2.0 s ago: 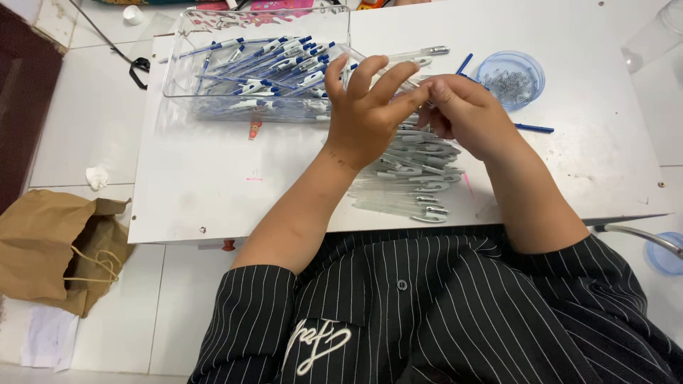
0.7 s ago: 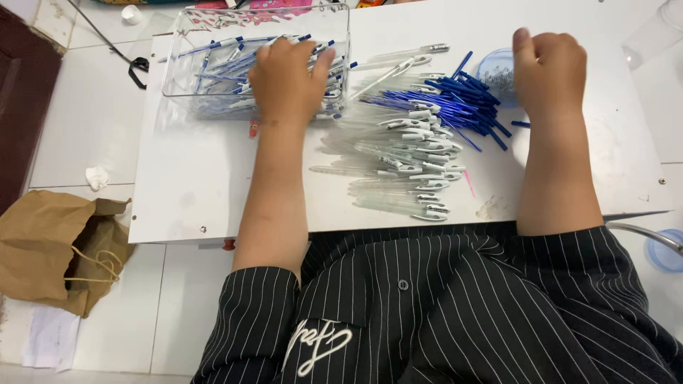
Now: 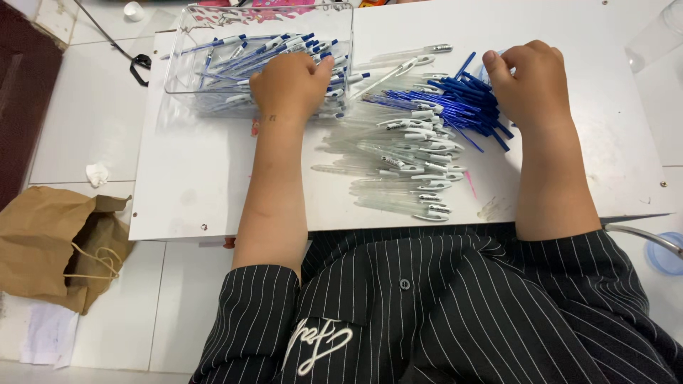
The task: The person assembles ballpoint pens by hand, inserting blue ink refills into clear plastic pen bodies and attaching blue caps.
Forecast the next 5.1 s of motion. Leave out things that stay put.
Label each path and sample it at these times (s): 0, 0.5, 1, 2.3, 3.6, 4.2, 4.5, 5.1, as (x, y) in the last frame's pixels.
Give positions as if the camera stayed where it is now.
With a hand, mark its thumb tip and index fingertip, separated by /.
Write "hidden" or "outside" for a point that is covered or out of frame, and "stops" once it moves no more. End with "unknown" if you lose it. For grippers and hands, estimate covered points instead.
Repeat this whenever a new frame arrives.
clear pen body with white clip: (335, 84) (324, 70) (365, 39) (414, 78) (403, 76) (396, 74) (398, 68) (383, 55)
blue pen plunger cap: (360, 77) (349, 60) (400, 25) (470, 77) hidden hidden hidden hidden
blue ink refill: hidden hidden hidden hidden (420, 78) (409, 77) (421, 73) (482, 66)
left hand: (327, 58)/(313, 91) (322, 67)/(309, 91) (341, 43)/(338, 53) (400, 85)/(406, 82) (402, 84)/(415, 81) (389, 72)/(415, 77) (377, 62)/(397, 59) (370, 57)/(379, 51)
right hand: (492, 53)/(498, 86) (498, 54)/(517, 38) (495, 45)/(503, 32) (487, 68)/(472, 108) (440, 79)/(429, 87) (448, 74)/(438, 89) (461, 76)/(452, 79) (518, 66)/(508, 53)

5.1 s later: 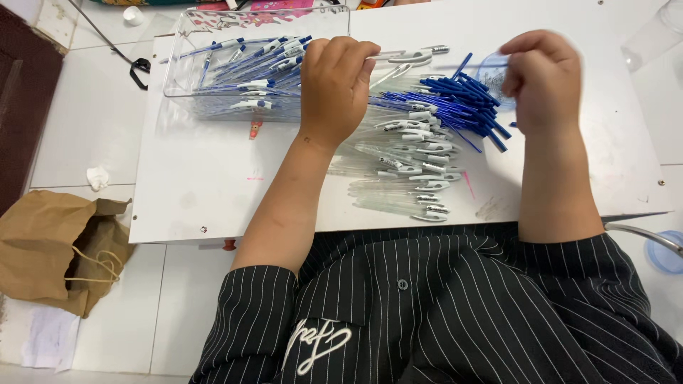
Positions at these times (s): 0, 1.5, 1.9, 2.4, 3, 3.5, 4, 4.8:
clear pen body with white clip: (380, 57) (395, 83) (400, 81) (402, 75) (411, 65) (430, 82) hidden hidden
left hand: (367, 59)/(376, 53) (419, 87)/(421, 92) (401, 77)/(418, 82) (395, 63)/(411, 48) (393, 65)/(381, 23) (375, 62)/(378, 60) (367, 56)/(371, 54) (384, 74)/(385, 77)
right hand: (514, 67)/(505, 54) (446, 75)/(442, 96) (435, 85)/(425, 109) (437, 85)/(427, 108) (440, 83)/(427, 102) (468, 69)/(465, 80) (462, 83)/(456, 83) (454, 100)/(450, 100)

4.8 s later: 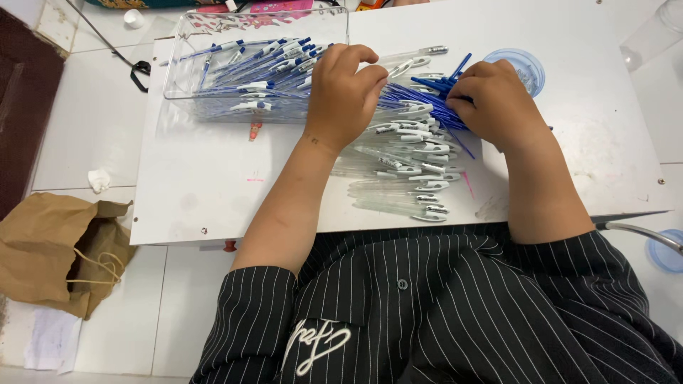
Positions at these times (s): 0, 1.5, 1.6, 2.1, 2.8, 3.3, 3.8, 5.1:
clear pen body with white clip: hidden hidden hidden hidden (324, 85) (402, 98) (395, 81) (388, 73)
blue pen plunger cap: hidden hidden hidden hidden (357, 85) (418, 99) (436, 81) (439, 74)
left hand: (381, 76)/(383, 78) (376, 67)/(376, 69) (339, 56)/(330, 55) (340, 61)/(311, 106) (350, 48)/(345, 64) (402, 87)/(410, 77) (397, 88)/(397, 73) (389, 78)/(392, 68)
right hand: (452, 101)/(448, 101) (468, 72)/(468, 79) (496, 58)/(495, 68) (499, 57)/(520, 89) (481, 56)/(484, 72) (426, 101)/(426, 99) (446, 84)/(443, 76) (458, 75)/(452, 75)

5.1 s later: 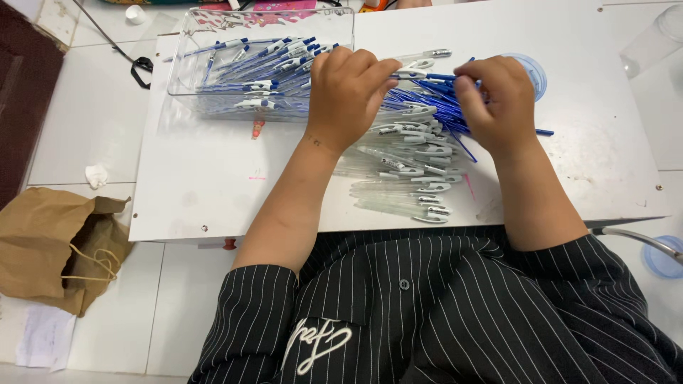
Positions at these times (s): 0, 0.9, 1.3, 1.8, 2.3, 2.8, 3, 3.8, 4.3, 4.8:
clear pen body with white clip: (393, 75) (394, 85) (390, 84) (387, 66) (392, 70) (384, 71) (384, 69) (350, 48) (401, 89) (407, 109)
blue ink refill: hidden hidden hidden (431, 67) (452, 84) hidden hidden hidden hidden hidden
left hand: (393, 79)/(397, 70) (384, 88)/(411, 90) (394, 80)/(410, 90) (373, 75)/(388, 69) (379, 76)/(390, 72) (400, 82)/(416, 94) (402, 83)/(416, 93) (356, 54)/(356, 42) (401, 95)/(401, 90) (412, 119)/(408, 109)
right hand: (462, 78)/(456, 78) (435, 95)/(425, 92) (425, 107)/(419, 91) (472, 71)/(462, 69) (484, 85)/(469, 86) (423, 110)/(415, 85) (426, 113)/(415, 89) (455, 99)/(454, 99) (443, 131)/(447, 136) (444, 130)/(446, 133)

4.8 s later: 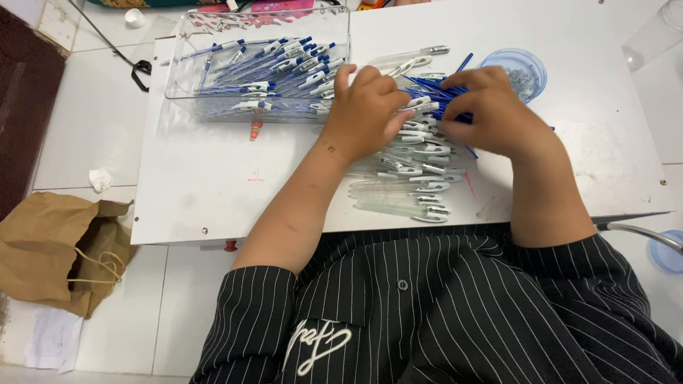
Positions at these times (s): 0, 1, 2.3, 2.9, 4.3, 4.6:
clear pen body with white clip: hidden hidden (385, 84) (406, 81) (397, 77) (398, 79)
blue pen plunger cap: hidden hidden hidden (451, 79) (476, 56) (466, 62)
left hand: (410, 116)/(405, 107) (329, 67)/(295, 99) (404, 82)/(385, 93) (393, 83)/(398, 81) (388, 77)/(388, 77) (392, 80)/(391, 76)
right hand: (443, 128)/(445, 130) (498, 66)/(505, 80) (423, 119)/(420, 120) (458, 78)/(453, 85) (513, 44)/(496, 83) (499, 48)/(485, 81)

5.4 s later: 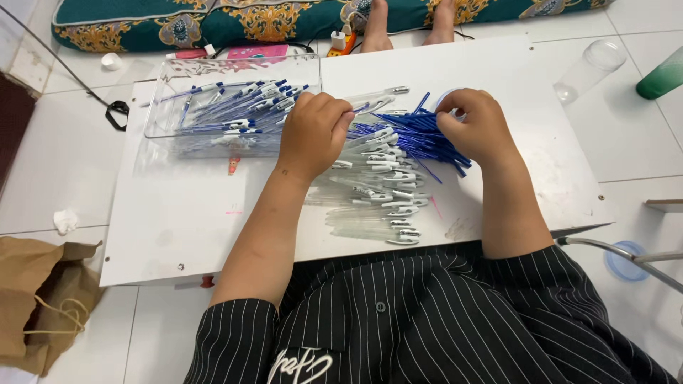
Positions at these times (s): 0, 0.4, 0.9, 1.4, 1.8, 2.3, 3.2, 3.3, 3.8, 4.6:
clear pen body with white clip: (357, 109) (357, 109) (366, 115) (367, 116) (359, 110) (351, 101) (362, 121) (364, 119) (382, 117) (384, 119)
blue ink refill: hidden hidden hidden (375, 119) (369, 112) (416, 107) hidden hidden hidden hidden
left hand: (350, 112)/(350, 111) (352, 113)/(351, 111) (359, 114)/(360, 110) (360, 115)/(365, 114) (353, 113)/(355, 107) (345, 105)/(345, 101) (368, 126)/(371, 112) (367, 123)/(369, 110) (363, 118)/(364, 115) (360, 122)/(361, 122)
right hand: (442, 115)/(437, 108) (435, 122)/(434, 115) (426, 103)/(418, 104) (405, 124)/(395, 121) (415, 128)/(404, 123) (458, 110)/(444, 103) (401, 126)/(389, 128) (402, 125)/(390, 127) (425, 105)/(419, 108) (458, 85)/(452, 94)

